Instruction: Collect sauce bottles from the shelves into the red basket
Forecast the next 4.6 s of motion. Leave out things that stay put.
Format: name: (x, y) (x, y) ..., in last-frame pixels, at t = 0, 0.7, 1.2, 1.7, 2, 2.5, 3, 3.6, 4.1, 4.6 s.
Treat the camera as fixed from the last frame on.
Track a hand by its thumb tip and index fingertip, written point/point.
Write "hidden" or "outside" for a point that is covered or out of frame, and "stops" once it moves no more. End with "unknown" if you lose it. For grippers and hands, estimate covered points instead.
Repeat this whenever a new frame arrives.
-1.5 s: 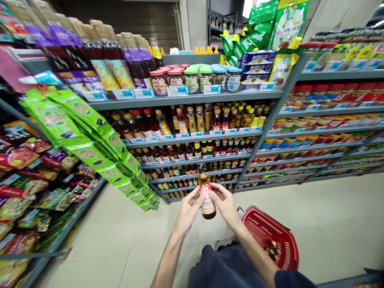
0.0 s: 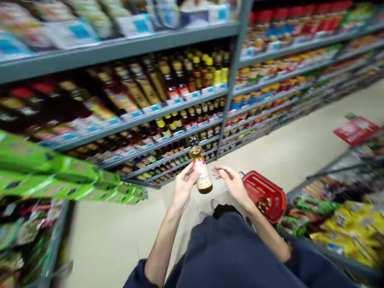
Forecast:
amber oil bottle with black cap and red-white label: (201, 170) (154, 211) (150, 218) (154, 213) (156, 201) (167, 197) (137, 185) (89, 198) (121, 195) (126, 202)
left hand: (198, 171)/(195, 161) (145, 218)/(151, 195) (143, 223)/(147, 200) (147, 216)/(151, 195) (146, 208)/(151, 187) (165, 199)/(162, 186) (131, 189)/(135, 177) (81, 201)/(97, 185) (114, 198)/(127, 181) (122, 204)/(132, 187)
right hand: (219, 171)/(213, 168) (161, 210)/(159, 202) (157, 217)/(154, 209) (163, 211)/(158, 206) (173, 201)/(170, 194) (175, 175)/(170, 174) (144, 165)/(144, 162) (87, 189)/(92, 183) (120, 183)/(127, 178) (121, 186)/(133, 178)

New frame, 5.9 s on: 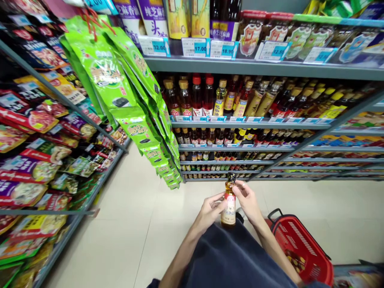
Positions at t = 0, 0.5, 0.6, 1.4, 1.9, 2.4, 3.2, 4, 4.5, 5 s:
amber oil bottle with black cap and red-white label: (229, 204) (225, 197) (224, 197) (225, 197) (224, 202) (222, 204) (228, 204) (228, 210) (253, 216) (294, 242)
left hand: (228, 202)/(228, 191) (223, 196)/(223, 188) (222, 195)/(222, 186) (223, 197)/(223, 189) (222, 202)/(222, 192) (222, 202)/(220, 194) (226, 202)/(225, 195) (227, 208)/(227, 201) (253, 215)/(245, 204) (295, 238)/(281, 225)
right hand: (233, 187)/(232, 182) (232, 188)/(229, 180) (230, 190)/(228, 182) (230, 195)/(227, 188) (228, 199)/(226, 193) (227, 200)/(224, 193) (233, 201)/(229, 193) (233, 208)/(230, 200) (258, 213)/(251, 205) (300, 235)/(286, 225)

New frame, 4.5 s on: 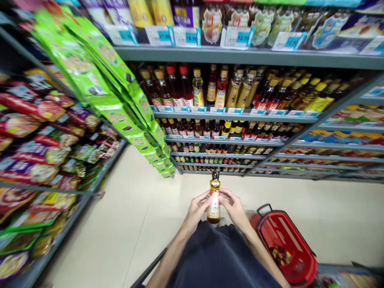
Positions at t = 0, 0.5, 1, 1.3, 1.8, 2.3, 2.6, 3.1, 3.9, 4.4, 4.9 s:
amber oil bottle with black cap and red-white label: (214, 200) (250, 225) (277, 225) (286, 222) (293, 222) (291, 225) (303, 224) (274, 224) (229, 203) (189, 197) (170, 204)
left hand: (212, 199)/(212, 190) (250, 221)/(244, 210) (281, 220)/(269, 209) (291, 218)/(278, 206) (297, 222)/(283, 206) (298, 222)/(287, 212) (319, 227)/(304, 213) (285, 226)/(274, 211) (228, 201)/(223, 190) (190, 198)/(191, 182) (166, 209)/(174, 193)
right hand: (218, 197)/(216, 190) (256, 219)/(248, 210) (284, 218)/(272, 208) (294, 216)/(280, 205) (303, 219)/(289, 206) (300, 224)/(287, 212) (310, 223)/(299, 211) (279, 220)/(270, 208) (236, 199)/(229, 190) (195, 193)/(195, 183) (170, 196)/(176, 186)

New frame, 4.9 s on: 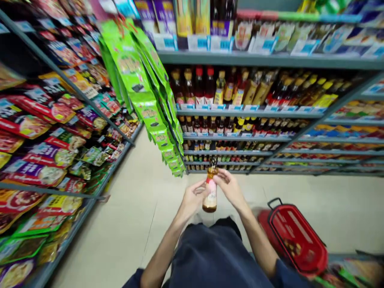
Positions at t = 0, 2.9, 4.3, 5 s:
amber oil bottle with black cap and red-white label: (211, 188) (231, 181) (200, 173) (198, 181)
left hand: (211, 191)/(209, 181) (216, 190)/(216, 195) (199, 175)/(200, 171) (197, 181)/(199, 177)
right hand: (213, 180)/(214, 173) (231, 176)/(230, 175) (199, 170)/(200, 170) (197, 176)/(198, 172)

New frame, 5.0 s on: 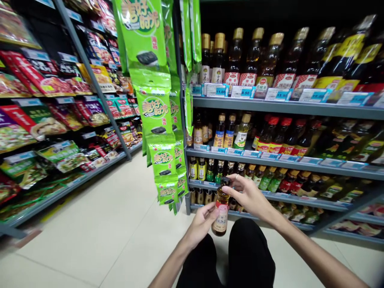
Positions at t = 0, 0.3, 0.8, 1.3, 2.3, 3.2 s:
amber oil bottle with black cap and red-white label: (221, 209) (219, 200) (222, 196) (226, 193) (222, 256) (240, 281)
left hand: (219, 208)/(222, 201) (217, 202)/(219, 192) (213, 194)/(216, 187) (222, 198)/(223, 191) (222, 270)/(222, 252) outside/(238, 280)
right hand: (223, 187)/(224, 180) (221, 184)/(222, 175) (226, 176)/(227, 169) (229, 171)/(230, 166) (224, 256)/(224, 243) outside/(248, 270)

